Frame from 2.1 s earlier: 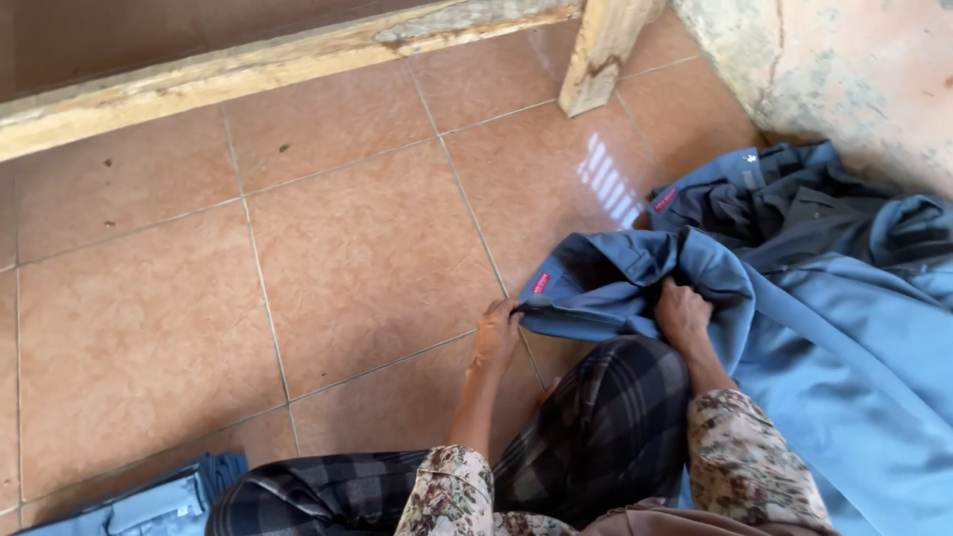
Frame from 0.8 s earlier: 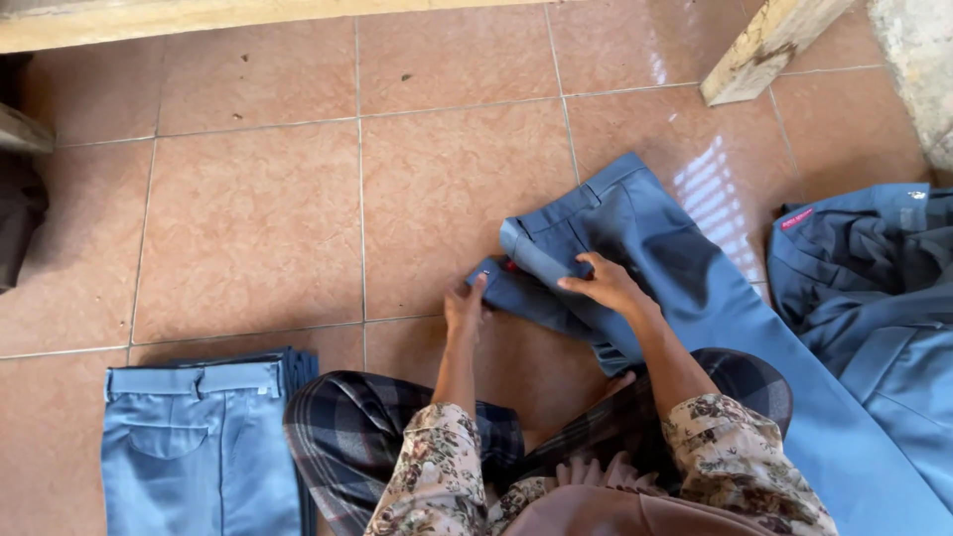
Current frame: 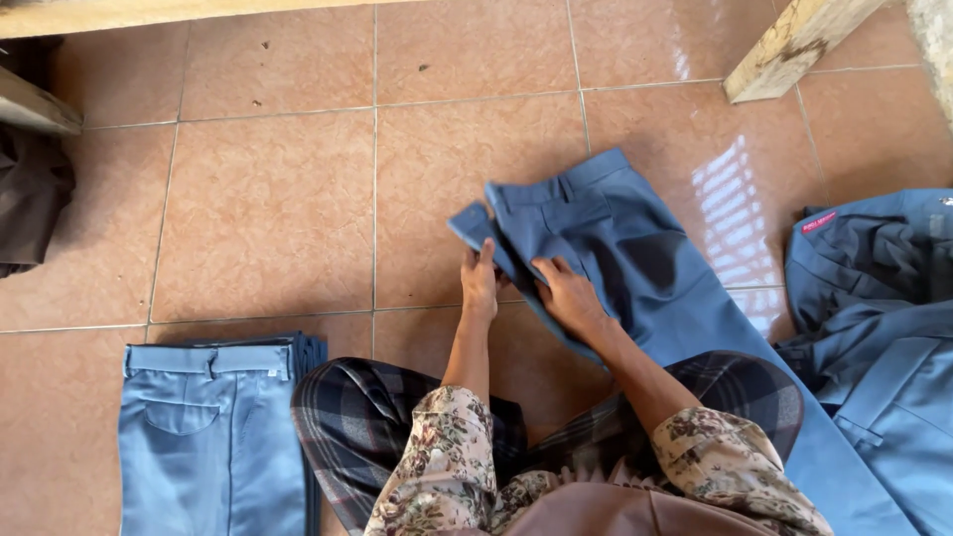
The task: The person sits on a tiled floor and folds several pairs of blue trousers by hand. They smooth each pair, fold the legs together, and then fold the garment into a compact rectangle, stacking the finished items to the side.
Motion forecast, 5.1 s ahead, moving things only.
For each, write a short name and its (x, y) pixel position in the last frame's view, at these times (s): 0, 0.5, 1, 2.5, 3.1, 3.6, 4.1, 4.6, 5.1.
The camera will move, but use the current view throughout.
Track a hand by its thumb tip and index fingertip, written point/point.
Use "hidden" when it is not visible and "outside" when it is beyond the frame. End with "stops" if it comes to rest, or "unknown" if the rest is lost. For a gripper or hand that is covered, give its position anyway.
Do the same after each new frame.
blue trousers: (663, 283) (626, 288) (506, 270) (443, 275) (429, 261) (394, 258) stops
left hand: (499, 233)/(482, 241) (462, 267)/(462, 278) (323, 265)/(319, 271) (353, 325)/(324, 292) (397, 268)/(413, 273) (325, 292)/(288, 311) (472, 320)/(473, 330) (409, 301)/(415, 312) (401, 314)/(403, 322)
right hand: (538, 288)/(533, 269) (552, 354)/(560, 327) (524, 356)/(507, 316) (538, 337)/(527, 299) (531, 323)/(550, 286) (565, 278)/(556, 267) (557, 271)/(579, 248) (568, 300)/(596, 278) (597, 304)/(604, 283)

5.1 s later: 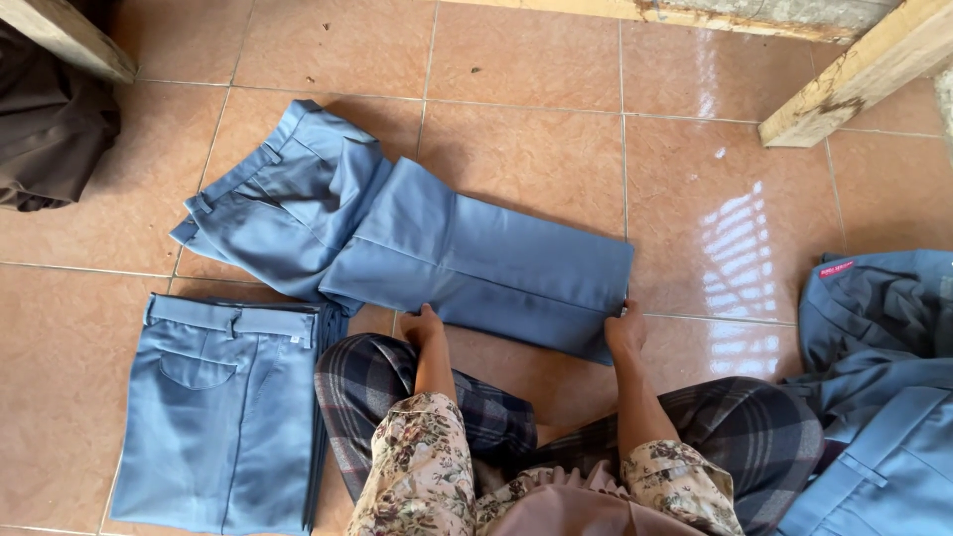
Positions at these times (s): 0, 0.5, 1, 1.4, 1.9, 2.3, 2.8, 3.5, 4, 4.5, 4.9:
blue trousers: (421, 250) (421, 250) (427, 253) (426, 253) (424, 245) (425, 254) (498, 264) (498, 270) (482, 269) (481, 269) (481, 261)
left hand: (422, 304)/(422, 313) (440, 318)/(389, 324) (519, 291)/(516, 267) (526, 268)/(527, 242) (473, 274)/(471, 255) (475, 292)/(465, 275) (617, 322)/(599, 303) (557, 277)/(563, 285) (495, 286)/(484, 273) (557, 302)/(557, 273) (509, 287)/(500, 260)
right hand: (616, 320)/(625, 300) (634, 297)/(645, 275) (553, 293)/(557, 269) (534, 273)/(536, 249) (625, 273)/(662, 266) (609, 294)/(635, 286) (770, 273)/(766, 255) (645, 288)/(645, 249) (616, 313)/(621, 285) (576, 292)/(584, 268) (601, 295)/(616, 275)

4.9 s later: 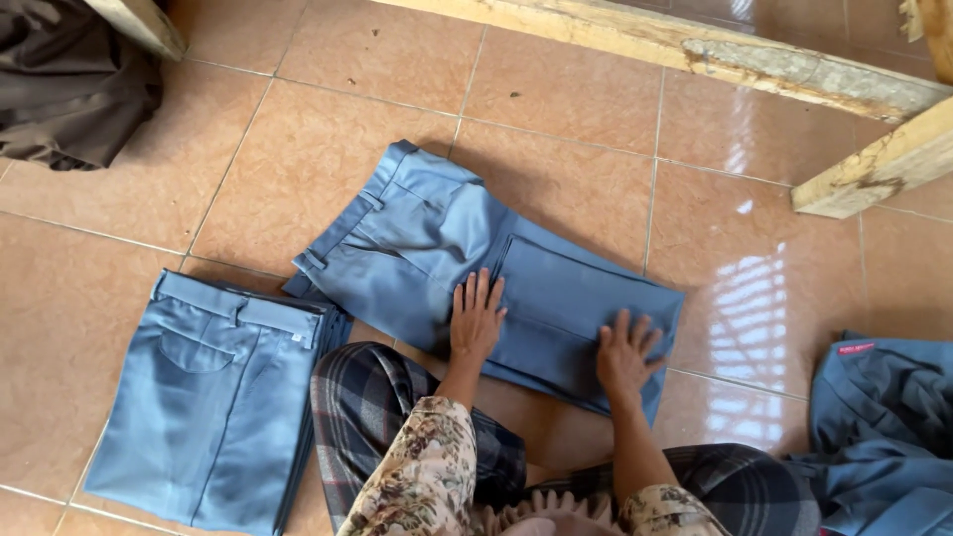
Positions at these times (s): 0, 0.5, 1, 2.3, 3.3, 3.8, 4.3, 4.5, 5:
blue trousers: (488, 280) (496, 286) (526, 297) (543, 295) (591, 339) (577, 325) (547, 295) stops
left hand: (512, 309)/(507, 282) (525, 343)/(520, 307) (417, 260)/(412, 243) (382, 278)/(346, 275) (533, 348)/(523, 326) (463, 280)/(440, 249) (387, 184)/(372, 203) (367, 202)/(346, 212) (383, 279)/(361, 264)
right hand: (602, 331)/(620, 314) (583, 343)/(586, 314) (535, 375)/(534, 338) (531, 374)/(532, 338) (525, 344)/(546, 315) (544, 272)/(545, 249) (584, 203)/(586, 197) (594, 259)/(598, 251) (591, 331)/(590, 317)

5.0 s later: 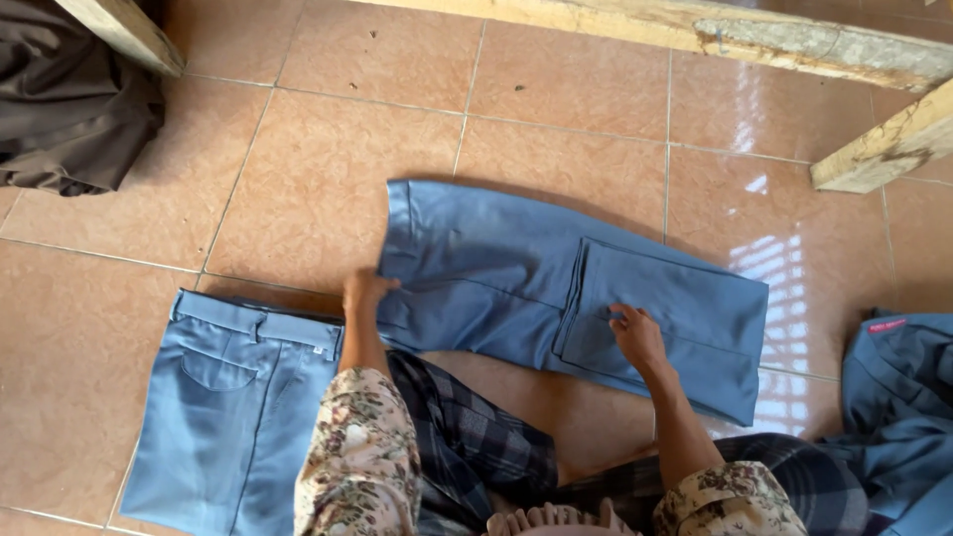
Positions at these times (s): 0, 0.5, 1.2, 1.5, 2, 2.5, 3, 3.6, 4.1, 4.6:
blue trousers: (563, 295) (542, 296) (535, 299) (535, 296) (632, 308) (553, 299) (548, 294) stops
left hand: (401, 284)/(377, 270) (503, 276)/(495, 266) (542, 313)/(532, 313) (538, 311)/(530, 295) (625, 359)/(621, 323) (471, 270)/(478, 289) (463, 311)/(454, 289) (503, 320)/(492, 287) (509, 315)/(486, 290) (504, 315)/(483, 290)
right hand: (614, 324)/(612, 310) (638, 308)/(635, 293) (716, 338)/(723, 326) (705, 342)/(730, 350) (814, 307)/(816, 309) (556, 305)/(564, 281) (607, 336)/(609, 317) (571, 333)/(578, 304) (609, 347)/(641, 338) (584, 303)/(605, 282)

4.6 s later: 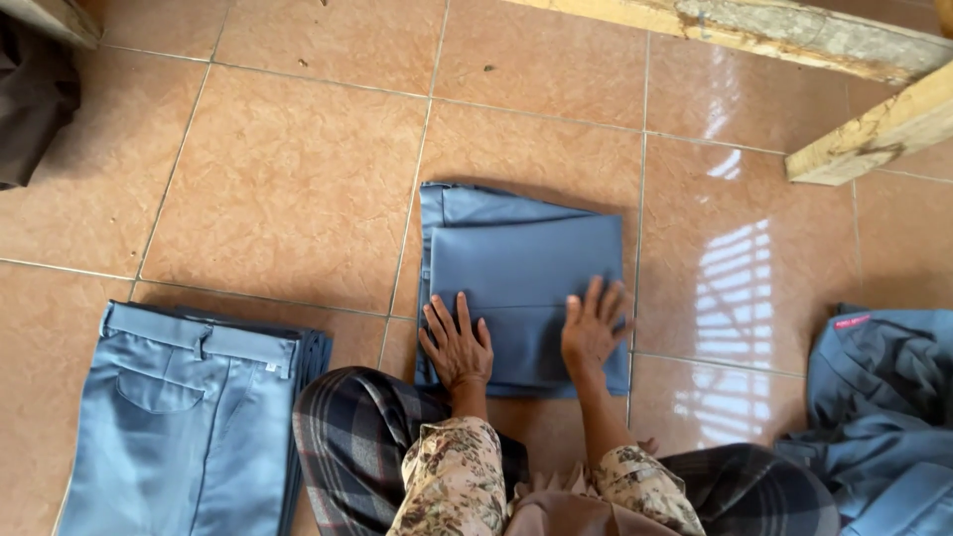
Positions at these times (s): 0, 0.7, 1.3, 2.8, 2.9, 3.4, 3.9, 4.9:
blue trousers: (523, 292) (525, 290) (525, 290) (515, 264) (515, 262) (523, 280) stops
left hand: (481, 317)/(458, 292) (479, 320)/(458, 293) (474, 316)/(457, 290) (520, 352)/(523, 378) (520, 340)/(509, 353) (415, 326)/(385, 313) (410, 331)/(407, 322) (398, 321)/(397, 327)
right hand: (565, 302)/(587, 280) (555, 258)/(568, 233) (582, 323)/(606, 298) (547, 350)/(573, 329) (546, 351)/(575, 324) (598, 370)/(615, 336) (586, 387)/(594, 376) (585, 365)/(591, 363)

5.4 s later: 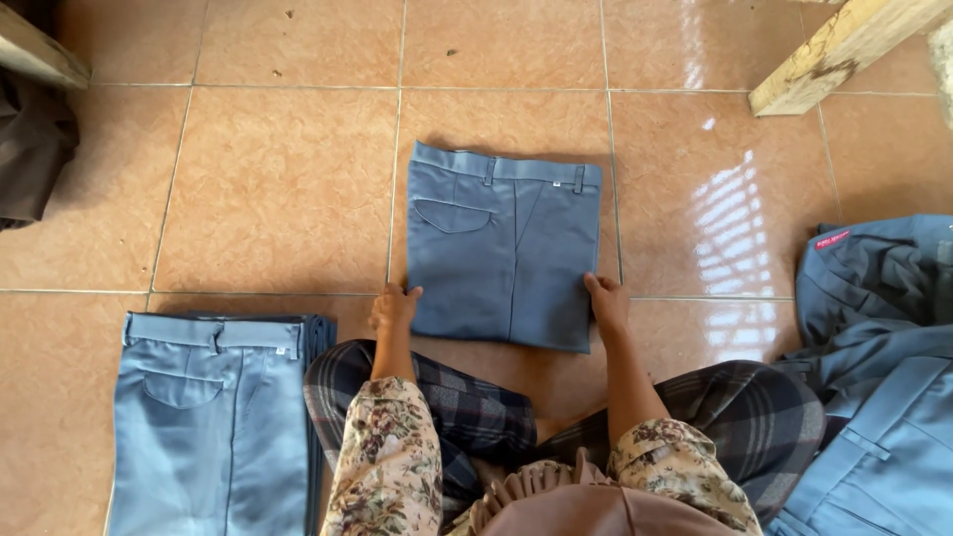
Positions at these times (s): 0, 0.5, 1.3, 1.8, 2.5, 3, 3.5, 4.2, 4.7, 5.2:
blue trousers: (503, 249) (505, 250) (507, 247) (497, 262) (405, 270) (168, 443) (220, 428) (197, 447) stops
left hand: (425, 291)/(399, 296) (544, 318)/(516, 280) (531, 348)/(518, 333) (508, 333)/(501, 332) (314, 341)/(318, 320) outside/(186, 529) (261, 517)/(240, 526) (249, 385)/(211, 383) (317, 312)/(284, 302) (465, 274)/(437, 251)
right hand: (585, 272)/(588, 277) (595, 241)/(604, 238) (575, 264)/(597, 236) (554, 294)/(564, 290) (516, 149)/(527, 136) (245, 321)/(246, 284) (299, 329)/(293, 301) (269, 379)/(252, 340) (342, 305)/(341, 262) (501, 268)/(513, 233)

